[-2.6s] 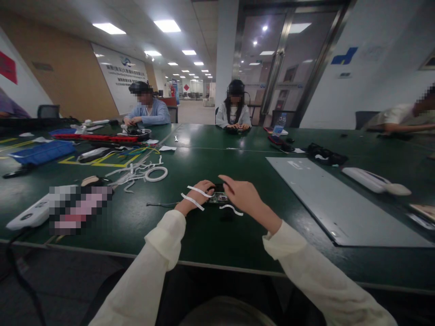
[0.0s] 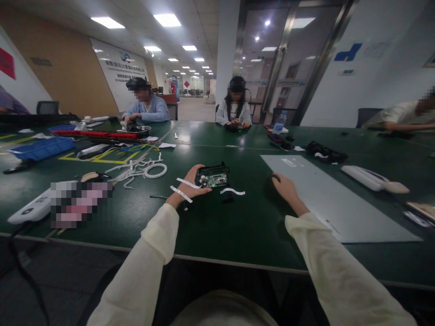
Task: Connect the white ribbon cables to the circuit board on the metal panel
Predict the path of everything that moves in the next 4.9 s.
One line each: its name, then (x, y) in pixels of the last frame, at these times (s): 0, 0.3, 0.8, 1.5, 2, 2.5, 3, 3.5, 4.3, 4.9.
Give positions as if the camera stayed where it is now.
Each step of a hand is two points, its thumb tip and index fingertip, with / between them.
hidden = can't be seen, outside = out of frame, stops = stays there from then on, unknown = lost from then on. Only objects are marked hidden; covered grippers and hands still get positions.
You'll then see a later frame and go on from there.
grey metal panel: (324, 192) (293, 189) (247, 196) (227, 197) stops
circuit board in black frame: (213, 179) (213, 179) (214, 178) (233, 190) stops
white ribbon strip: (188, 183) (188, 183) (188, 182) (211, 187) (210, 187) (209, 188) (207, 188) (208, 188) (224, 195) (230, 198)
white ribbon strip: (181, 194) (182, 194) (182, 193) (205, 195) (204, 195) (204, 196) (203, 197) (204, 196) (220, 208) (226, 213)
curved white ribbon cable: (232, 191) (232, 189) (233, 187) (249, 202) (249, 202) (249, 202) (246, 202) (243, 193) (245, 197) (246, 203)
left hand: (210, 190)/(205, 167) (210, 189)/(204, 167) (210, 188)/(203, 166) (230, 200)/(227, 175) (228, 200)/(225, 176) (228, 200)/(224, 175) (228, 200)/(223, 175) (227, 201)/(222, 174) (241, 194)/(239, 199) (240, 201)/(237, 202)
right hand: (274, 178)/(273, 174) (254, 183)/(250, 179) (230, 224)/(219, 220) (226, 241)/(213, 236) (225, 241)/(212, 236) (253, 191)/(249, 192) (249, 203)/(249, 204) (250, 195)/(251, 196) (249, 194)/(247, 194) (250, 198)/(248, 194)

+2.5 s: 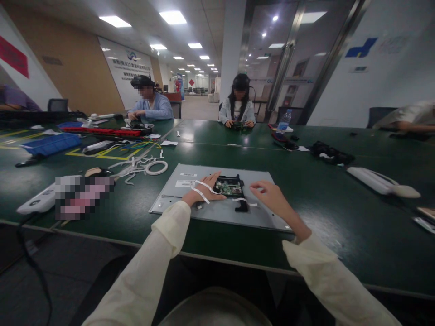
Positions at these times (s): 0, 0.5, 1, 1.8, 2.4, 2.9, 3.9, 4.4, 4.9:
white ribbon strip: (207, 186) (205, 186) (205, 186) (222, 193) (227, 197) (226, 195) (240, 173) (238, 178) (240, 181)
white ribbon strip: (201, 194) (200, 195) (201, 194) (217, 207) (223, 211) (221, 208) (219, 210) (218, 210) (226, 187)
curved white ribbon cable: (246, 201) (243, 201) (240, 192) (242, 196) (243, 203) (245, 202) stops
left hand: (225, 199)/(222, 173) (225, 199)/(221, 173) (224, 200)/(220, 173) (238, 193)/(236, 198) (238, 200)/(234, 200) (237, 202)/(231, 201) (234, 202)/(232, 203) (233, 201)/(231, 202) (233, 177)/(237, 174)
right hand: (250, 190)/(247, 191) (246, 202)/(247, 203) (247, 194)/(247, 195) (246, 193)/(244, 193) (247, 197)/(246, 193) (249, 199)/(251, 191) (259, 189)/(259, 193) (246, 184)/(244, 181) (246, 185)/(245, 180)

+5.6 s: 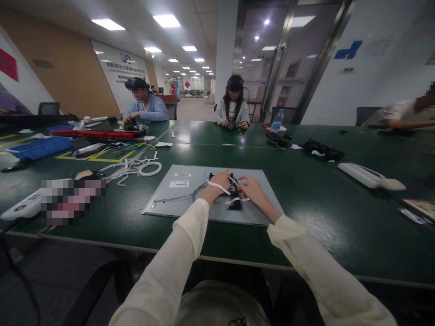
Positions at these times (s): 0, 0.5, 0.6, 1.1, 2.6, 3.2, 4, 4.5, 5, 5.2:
white ribbon strip: (234, 181) (234, 181) (233, 181) (234, 181) (234, 183) (231, 181) (225, 177) stops
white ribbon strip: (219, 187) (220, 187) (219, 187) (219, 187) (219, 186) (216, 189) (215, 179) (220, 175) (200, 176) (196, 184)
left hand: (226, 179)/(229, 172) (228, 179)/(230, 177) (227, 179)/(229, 177) (228, 179)/(228, 178) (228, 180)/(228, 180) (224, 174)/(225, 165) (212, 166)/(214, 160) (220, 170)/(222, 174) (199, 170)/(198, 177) (195, 178)/(193, 185)
right hand: (241, 186)/(238, 181) (239, 185)/(239, 181) (238, 185)/(239, 181) (238, 186)/(238, 187) (241, 187)/(243, 187) (226, 183)/(230, 191) (226, 184)/(226, 193) (226, 184)/(223, 188) stops

